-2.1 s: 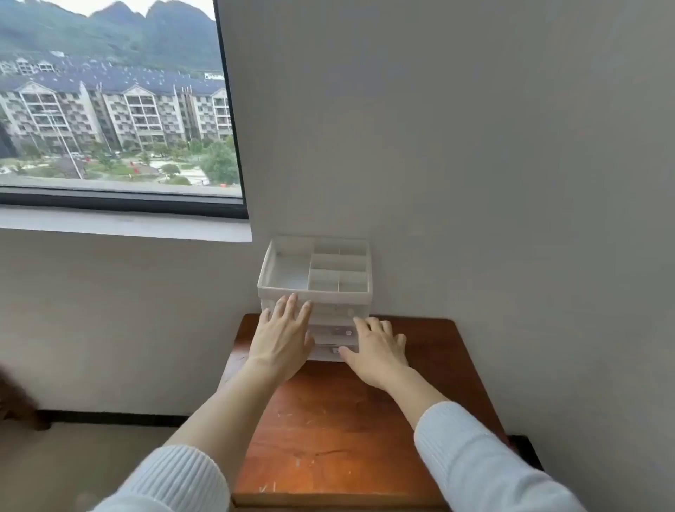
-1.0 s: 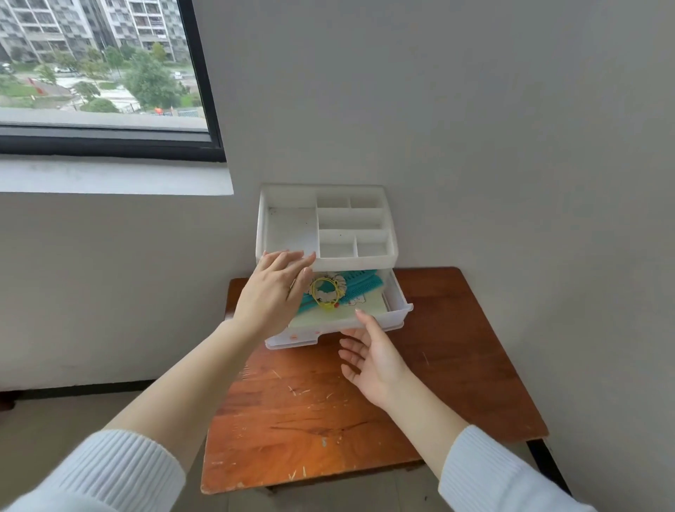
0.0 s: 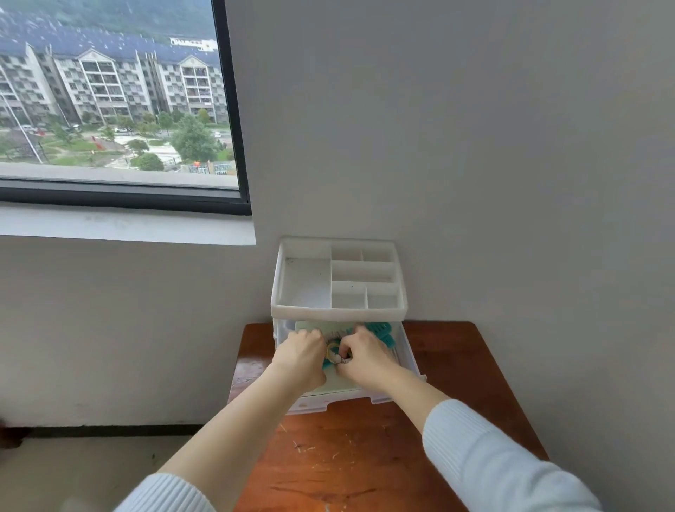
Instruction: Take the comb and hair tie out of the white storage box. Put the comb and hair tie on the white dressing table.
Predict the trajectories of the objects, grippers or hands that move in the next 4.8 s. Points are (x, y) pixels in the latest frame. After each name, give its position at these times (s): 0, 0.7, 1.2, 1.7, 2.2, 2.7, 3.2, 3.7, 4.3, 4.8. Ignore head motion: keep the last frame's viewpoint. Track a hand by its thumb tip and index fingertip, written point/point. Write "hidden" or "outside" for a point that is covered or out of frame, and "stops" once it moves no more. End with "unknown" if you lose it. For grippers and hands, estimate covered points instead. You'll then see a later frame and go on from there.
pair of teal combs: (353, 340) (342, 345) (305, 391) hidden hidden hidden hidden hidden hidden hidden
yellow and gray hair ties: (336, 350) (362, 329) (343, 340) outside hidden hidden hidden hidden hidden hidden
left hand: (310, 366)/(310, 348) (322, 363)/(316, 356) (279, 391)/(273, 406) outside unknown
right hand: (335, 365)/(340, 362) (364, 340)/(369, 346) (340, 344)/(345, 348) outside unknown

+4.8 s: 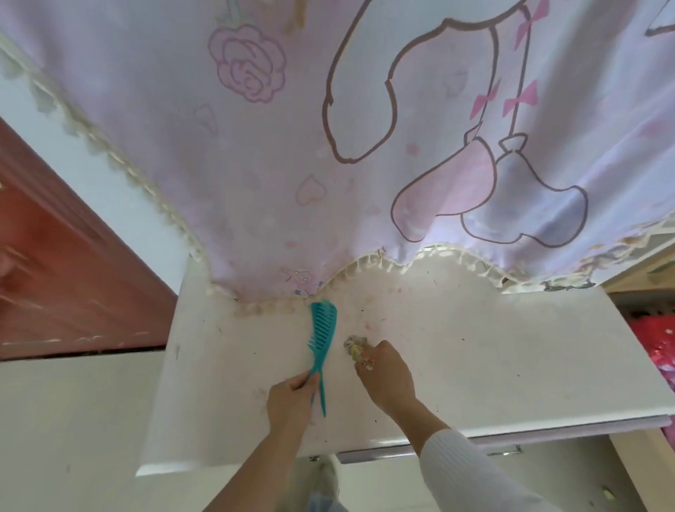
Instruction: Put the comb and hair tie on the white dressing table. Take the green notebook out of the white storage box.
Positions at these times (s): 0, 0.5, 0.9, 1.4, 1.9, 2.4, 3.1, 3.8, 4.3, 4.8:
pair of teal combs: (321, 346) (307, 348) (301, 354) (301, 354) hidden hidden hidden hidden hidden hidden
left hand: (316, 376)/(316, 370) (298, 379)/(298, 373) (304, 387)/(306, 385) outside unknown
right hand: (358, 359)/(363, 357) (353, 374)/(354, 354) (366, 410)/(376, 378) outside unknown

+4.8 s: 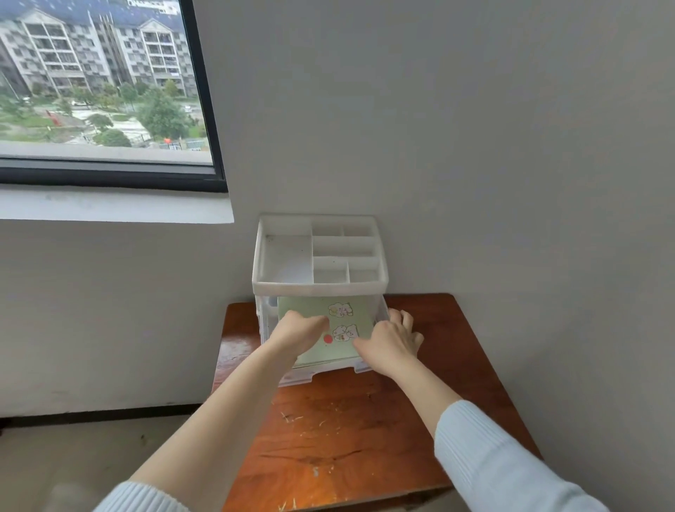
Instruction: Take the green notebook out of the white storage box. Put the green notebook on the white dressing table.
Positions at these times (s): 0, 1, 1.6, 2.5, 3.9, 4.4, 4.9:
green cartoon notebook: (327, 328) (326, 317) (347, 319) (327, 313) hidden hidden hidden
left hand: (323, 325)/(323, 326) (276, 301)/(286, 300) (298, 333)/(301, 310) (286, 336)/(277, 330) unknown
right hand: (353, 334)/(375, 327) (372, 312)/(380, 325) (395, 310)/(387, 318) (366, 337)/(360, 333) unknown

